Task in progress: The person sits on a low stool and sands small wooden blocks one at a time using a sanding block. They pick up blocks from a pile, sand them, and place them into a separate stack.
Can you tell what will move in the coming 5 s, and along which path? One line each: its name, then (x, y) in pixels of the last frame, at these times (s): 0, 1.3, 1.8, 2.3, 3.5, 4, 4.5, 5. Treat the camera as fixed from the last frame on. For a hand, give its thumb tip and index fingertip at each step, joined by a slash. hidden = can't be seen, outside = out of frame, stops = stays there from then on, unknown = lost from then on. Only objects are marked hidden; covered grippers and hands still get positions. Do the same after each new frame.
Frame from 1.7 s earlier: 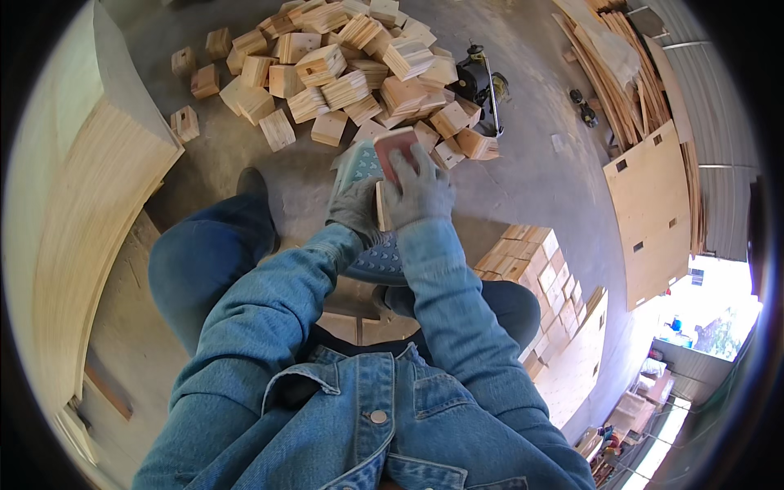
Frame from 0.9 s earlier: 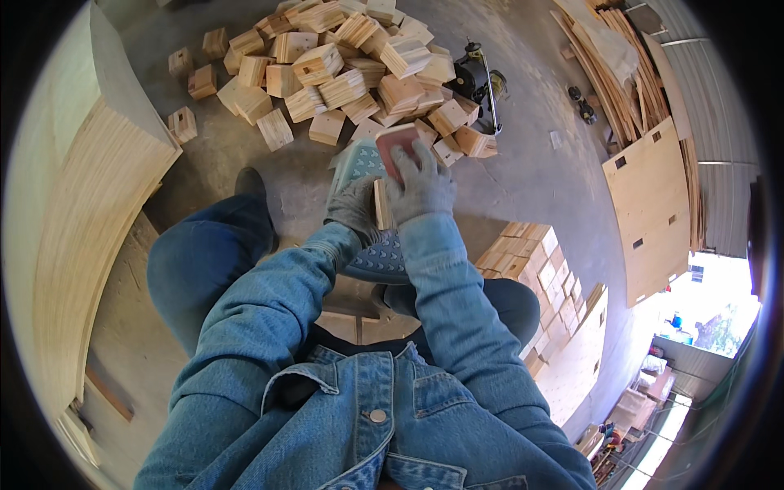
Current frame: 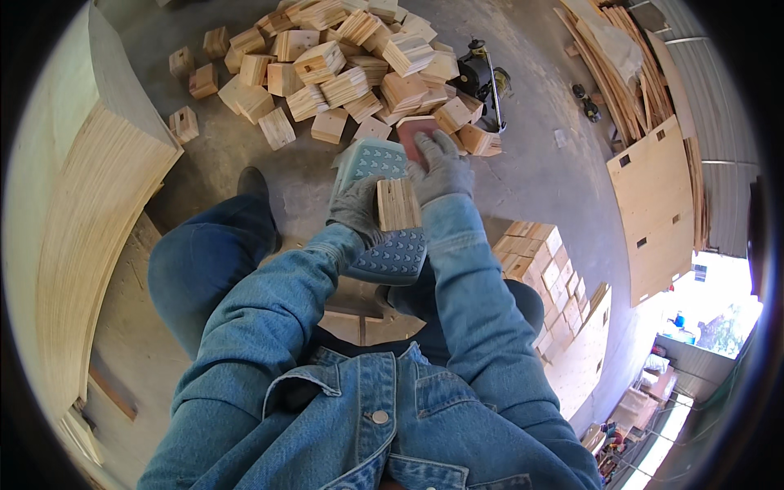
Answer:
red sanding block: (420, 142) (432, 213) (439, 213) (438, 224) (442, 196) (445, 224) (434, 147) (445, 210)
left hand: (392, 217)/(382, 188) (392, 235)/(386, 174) (385, 231)/(381, 172) (406, 225)/(401, 188) (404, 216)/(399, 173) (401, 209)/(393, 171) stops
right hand: (410, 166)/(420, 139) (424, 234)/(442, 213) (425, 237)/(445, 213) (417, 259)/(435, 223) (413, 231)/(434, 198) (418, 257)/(434, 222) (410, 183)/(425, 150) (419, 241)/(436, 212)

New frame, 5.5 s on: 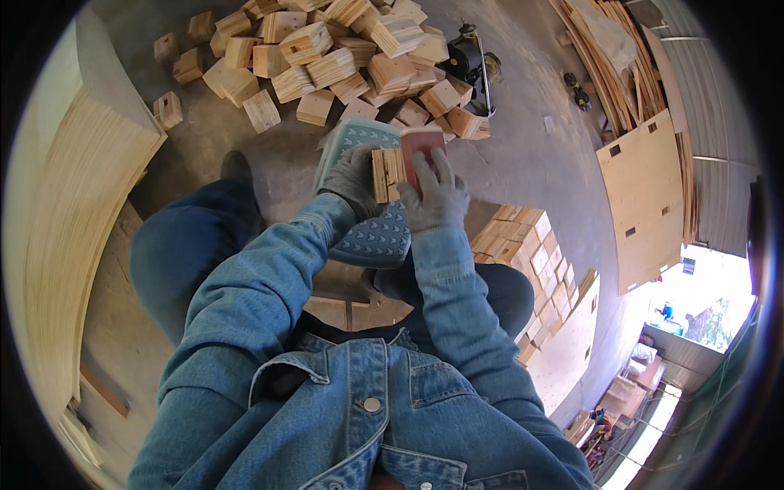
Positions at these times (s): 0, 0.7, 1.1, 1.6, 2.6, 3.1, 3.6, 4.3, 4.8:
red sanding block: (424, 156) (412, 126) (404, 205) (401, 143) (395, 201) (402, 121) (402, 214) (406, 187) (411, 128)
right hand: (400, 189)/(416, 158) (394, 161)/(406, 130) (388, 240)/(394, 208) (383, 181)/(393, 149) (383, 240)/(388, 208) (388, 155)/(397, 124) (389, 253)/(393, 222) (391, 225)/(396, 193) (399, 166)/(406, 135)

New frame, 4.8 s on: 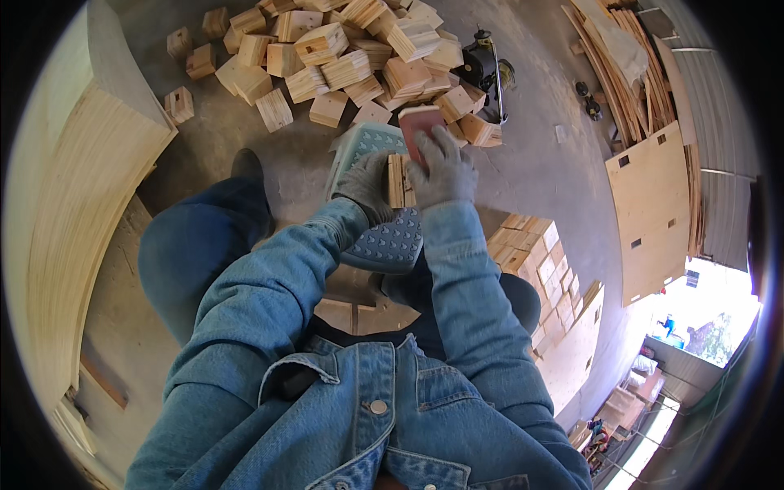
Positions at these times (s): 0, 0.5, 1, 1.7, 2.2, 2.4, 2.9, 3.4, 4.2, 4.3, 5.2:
layered wooden block: (399, 181) (410, 172) (393, 187) (385, 189) (407, 167) (409, 174) (402, 181) (406, 178) (379, 195) (378, 194) (388, 182)
red sanding block: (424, 134) (409, 216) (413, 130) (405, 169) (413, 201) (415, 216) (435, 147) (443, 229) (427, 215) (427, 215) (439, 213)
left hand: (400, 201)/(391, 153) (403, 204)/(392, 154) (402, 205)/(394, 153) (398, 203)/(390, 155) (405, 206)/(393, 153) (405, 206)/(391, 153) (398, 207)/(391, 154) (397, 201)/(393, 152) (381, 207)/(383, 166) (383, 192)/(383, 163) (388, 212)/(375, 153)
right hand: (411, 171)/(418, 140) (397, 255)/(402, 223) (396, 165)/(405, 132) (399, 207)/(404, 177) (401, 241)/(408, 209) (404, 256)/(409, 227) (418, 176)/(434, 146) (431, 253)/(452, 228) (415, 235)/(433, 215) (416, 234)/(434, 215) (417, 246)/(439, 218)

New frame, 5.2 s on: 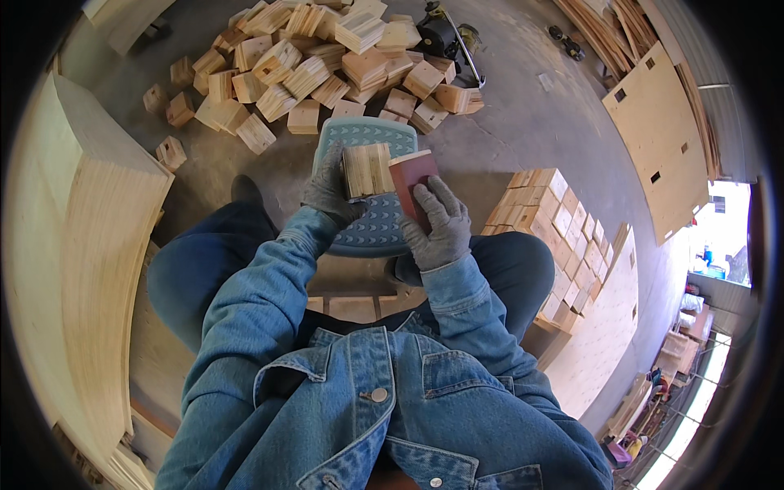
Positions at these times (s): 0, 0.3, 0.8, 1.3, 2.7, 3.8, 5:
red sanding block: (416, 185) (398, 190) (396, 147) (407, 156) (386, 178) (403, 183) (371, 116)
left hand: (374, 198)/(350, 147) (378, 185)/(366, 147) (376, 185)/(362, 148) (379, 191)/(359, 144) (380, 185)/(360, 145) (382, 187)/(359, 145) (385, 182)/(365, 144)
right hand: (404, 223)/(417, 190) (391, 228)/(395, 194) (395, 170)/(407, 140) (409, 164)/(417, 143) (382, 218)/(383, 181) (391, 217)/(394, 184) (365, 149)/(370, 119)

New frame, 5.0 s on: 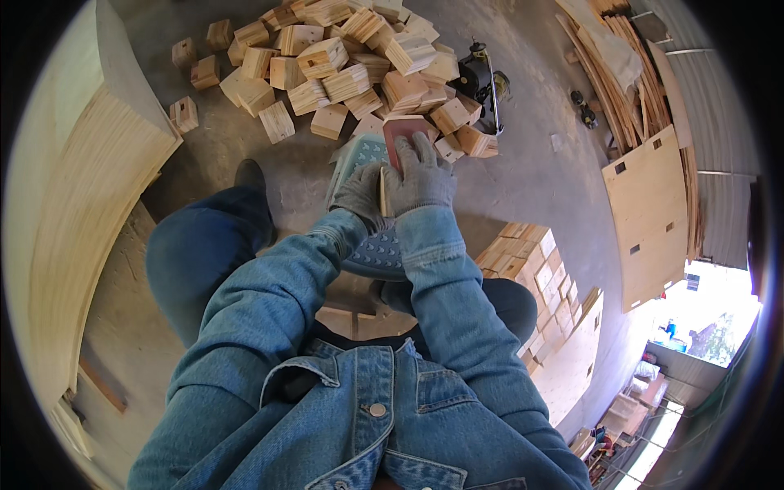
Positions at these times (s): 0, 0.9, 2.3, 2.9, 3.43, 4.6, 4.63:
red sanding block: (407, 143) (403, 145) (415, 217) (418, 193) (421, 162) (409, 174) (407, 185)
right hand: (393, 173)/(404, 145) (389, 175)/(397, 145) (399, 252)/(408, 221) (403, 227)/(414, 195) (410, 193)/(422, 164) (398, 207)/(408, 173) (397, 220)/(406, 187)

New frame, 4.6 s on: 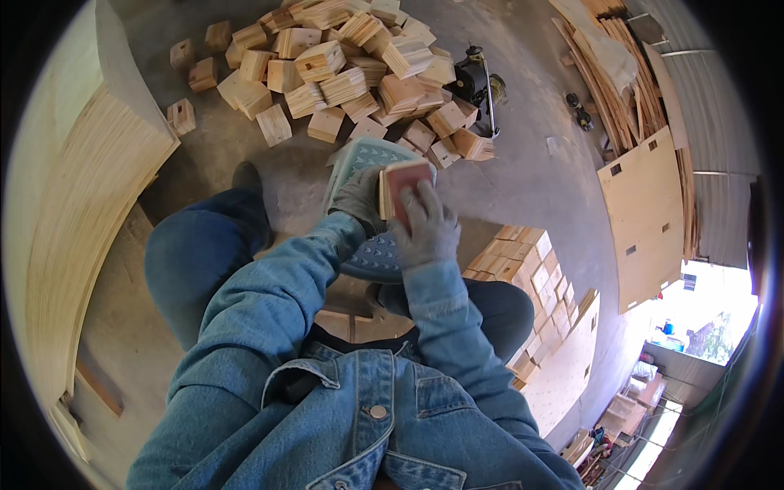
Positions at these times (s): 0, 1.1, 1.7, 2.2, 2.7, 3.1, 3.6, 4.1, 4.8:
layered wooden block: (385, 194) (402, 193) (403, 219) (400, 221) (387, 197) (390, 191) (379, 199) (387, 203) (402, 189)
red sanding block: (409, 190) (448, 236) (437, 235) (434, 237) (437, 227) (400, 224) (407, 181) (406, 188) (404, 223)
left hand: (397, 212)/(386, 168) (395, 215)/(386, 166) (379, 245)/(392, 195) (404, 222)/(395, 190) (391, 202)/(383, 171) (371, 169)/(392, 171) (390, 218)/(380, 174) stops
right hand: (398, 224)/(408, 191) (437, 251)/(458, 232) (419, 256)/(438, 233) (417, 257)/(436, 235) (422, 253)/(444, 229) (389, 265)/(397, 235) (394, 219)/(405, 187) (395, 222)/(404, 192) (395, 257)/(400, 228)

